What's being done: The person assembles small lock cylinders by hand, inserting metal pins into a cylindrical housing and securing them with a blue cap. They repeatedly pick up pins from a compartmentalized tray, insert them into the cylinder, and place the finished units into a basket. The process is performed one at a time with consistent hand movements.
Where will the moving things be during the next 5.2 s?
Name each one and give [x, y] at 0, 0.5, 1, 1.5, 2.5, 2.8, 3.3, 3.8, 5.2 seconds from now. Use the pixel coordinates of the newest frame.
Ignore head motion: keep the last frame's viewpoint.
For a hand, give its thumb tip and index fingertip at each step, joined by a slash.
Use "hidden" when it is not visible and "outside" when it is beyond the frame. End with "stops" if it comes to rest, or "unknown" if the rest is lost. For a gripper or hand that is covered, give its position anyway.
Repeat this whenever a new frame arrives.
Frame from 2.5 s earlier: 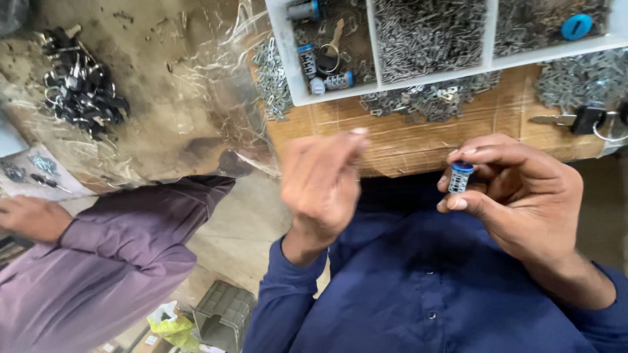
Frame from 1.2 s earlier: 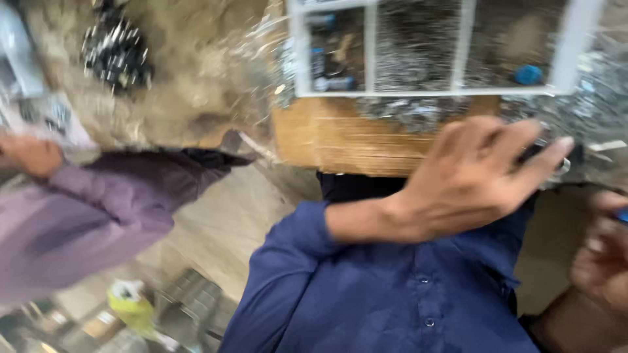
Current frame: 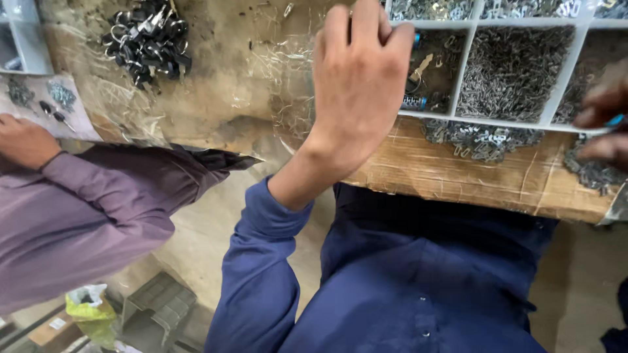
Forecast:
lock cylinder with blue cap: [415, 39] [422, 51] [584, 59] [553, 83] [541, 93] [549, 81] [555, 73] [548, 75] [546, 83]
left hand: [402, 38]/[405, 35] [430, 54]/[426, 37] [506, 90]/[514, 71] [560, 72]/[551, 59] [562, 70]/[550, 67] [571, 70]/[560, 49] [553, 62]/[545, 51] [551, 72]/[541, 58] [544, 76]/[522, 75]
right hand: [564, 152]/[571, 122] [566, 58]/[560, 38] outside/[627, 21] [543, 97]/[597, 60] [535, 100]/[579, 77] [546, 87]/[592, 65] [557, 83]/[606, 46] [549, 89]/[600, 53] [538, 102]/[582, 71]

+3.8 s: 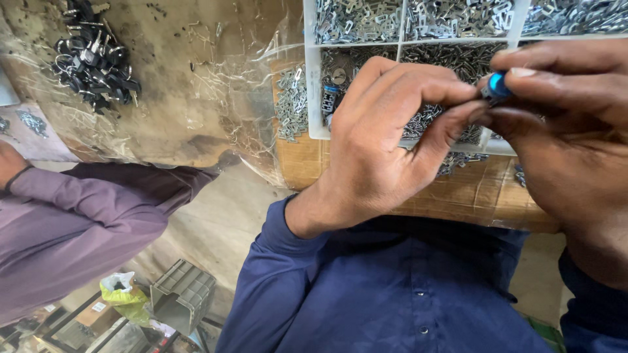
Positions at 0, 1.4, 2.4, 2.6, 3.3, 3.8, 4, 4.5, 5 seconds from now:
lock cylinder with blue cap: [495, 87] [494, 95] [520, 71] [514, 84] [527, 44] [579, 262] [583, 258] [613, 227] outside
black-headed keys on a ring: hidden hidden hidden hidden hidden hidden hidden outside [576, 182]
left hand: [472, 105]/[458, 92] [464, 110]/[440, 111] [462, 91]/[461, 70] [469, 98]/[468, 85] [404, 74]/[399, 77] outside outside [617, 243]/outside [483, 197]/[516, 180]
right hand: [489, 108]/[528, 77] [478, 122]/[513, 95] [507, 100]/[555, 58] [505, 108]/[550, 77] [540, 91]/[579, 40] [564, 270]/[599, 265] [564, 267]/[595, 260] outside [611, 206]/outside

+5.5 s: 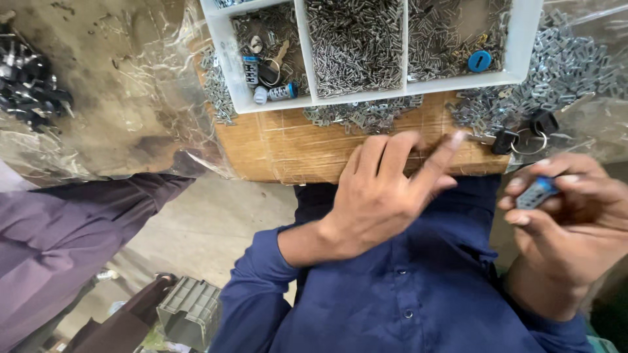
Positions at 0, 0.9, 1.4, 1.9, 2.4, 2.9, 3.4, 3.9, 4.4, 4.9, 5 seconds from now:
lock cylinder with blue cap: [536, 193] [503, 198] [484, 201] [424, 183] [429, 203] [421, 191] [492, 208] [461, 188] [414, 183] [375, 197] [379, 202]
left hand: [435, 182]/[446, 150] [419, 219]/[436, 206] [427, 172]/[437, 149] [407, 198]/[414, 188] [361, 176]/[352, 149] [397, 202]/[406, 197] [445, 170]/[448, 131] [399, 184]/[406, 178] [378, 200]/[390, 195] [298, 156]/[262, 124] [281, 162]/[251, 136]
right hand: [511, 213]/[565, 187] [435, 220]/[444, 189] [472, 212]/[491, 185] [417, 205]/[430, 176] [420, 216]/[434, 188] [418, 210]/[427, 178] [480, 216]/[497, 191] [452, 199]/[467, 170] [414, 201]/[420, 170] [376, 212]/[374, 179] [378, 210]/[375, 178]

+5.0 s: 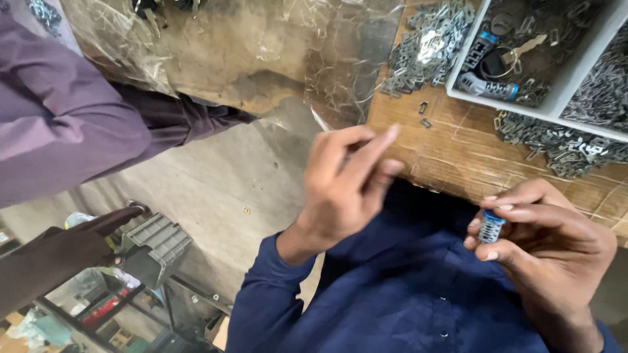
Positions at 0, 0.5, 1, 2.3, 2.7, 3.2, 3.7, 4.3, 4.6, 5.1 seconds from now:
lock cylinder with blue cap: [491, 227] [488, 222] [502, 210] [524, 216] outside [501, 219] [514, 287] hidden hidden hidden
lock cylinder with blue cap: [478, 50] [478, 50] [478, 50] [478, 50] [478, 50] [478, 50] [478, 50] [615, 34] outside outside
black-headed keys on a ring: outside outside outside outside outside [442, 217] [450, 269] hidden hidden hidden
left hand: [420, 151]/[410, 110] [398, 172]/[407, 149] [478, 218]/[483, 209] [497, 225]/[532, 229] outside [497, 219]/[501, 209] [440, 260]/[483, 263] [515, 26]/[541, 13] [504, 25]/[530, 8] [626, 86]/outside
right hand: [482, 234]/[497, 200] [483, 235]/[498, 202] [492, 228]/[514, 195] [514, 233]/[533, 204] outside [511, 225]/[510, 212] [503, 290]/[516, 209] outside outside outside

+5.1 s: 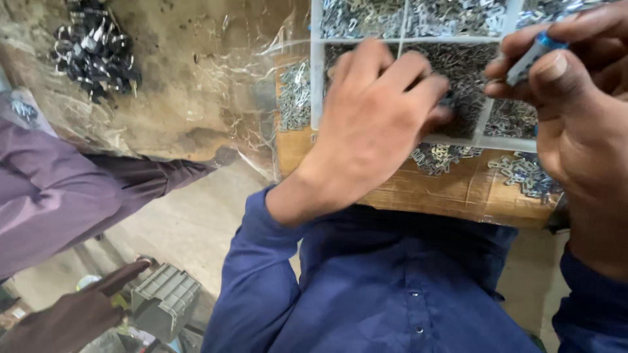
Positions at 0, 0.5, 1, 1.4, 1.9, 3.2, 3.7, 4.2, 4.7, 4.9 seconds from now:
lock cylinder with blue cap: [533, 58] [509, 87] [500, 103] [499, 99] [491, 99] [496, 87] [488, 94] [488, 94] [480, 98] [490, 91]
left hand: [438, 115]/[437, 89] [464, 102]/[455, 88] [462, 111]/[447, 96] [469, 112]/[444, 102] [466, 107]/[444, 97] [452, 97]/[446, 87] [475, 97]/[469, 88] [470, 105]/[469, 85] [468, 109]/[462, 93] [465, 96]/[461, 75]
right hand: [534, 63]/[547, 34] [487, 112]/[532, 69] [475, 122]/[520, 70] [475, 127]/[513, 95] [476, 121]/[505, 92] [483, 109]/[521, 69] [480, 116]/[515, 86] [479, 116]/[512, 88] [479, 121]/[506, 90] [482, 109]/[512, 75]

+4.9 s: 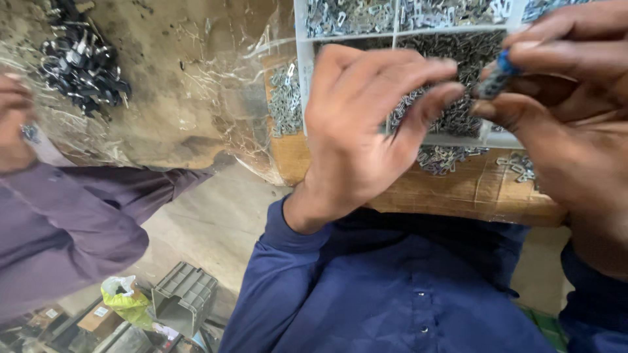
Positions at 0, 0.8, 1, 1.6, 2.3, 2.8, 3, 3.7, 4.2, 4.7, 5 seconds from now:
lock cylinder with blue cap: [496, 76] [482, 82] [495, 78] [497, 72] [476, 92] [504, 59] [498, 67] [537, 45] [561, 225] [562, 239] outside
left hand: [464, 90]/[457, 68] [464, 98]/[444, 89] [454, 82]/[447, 66] [450, 87]/[437, 76] [455, 109]/[457, 88] [456, 79]/[456, 68] [463, 85]/[456, 71] [448, 98]/[474, 71] outside unknown
right hand: [488, 98]/[520, 59] [474, 115]/[507, 78] [483, 100]/[520, 56] [482, 97]/[524, 56] [477, 104]/[493, 84] [496, 88]/[542, 51] [484, 87]/[531, 50] [523, 77]/[584, 27] [544, 236]/[575, 226] [544, 252]/[578, 238] [604, 256]/outside

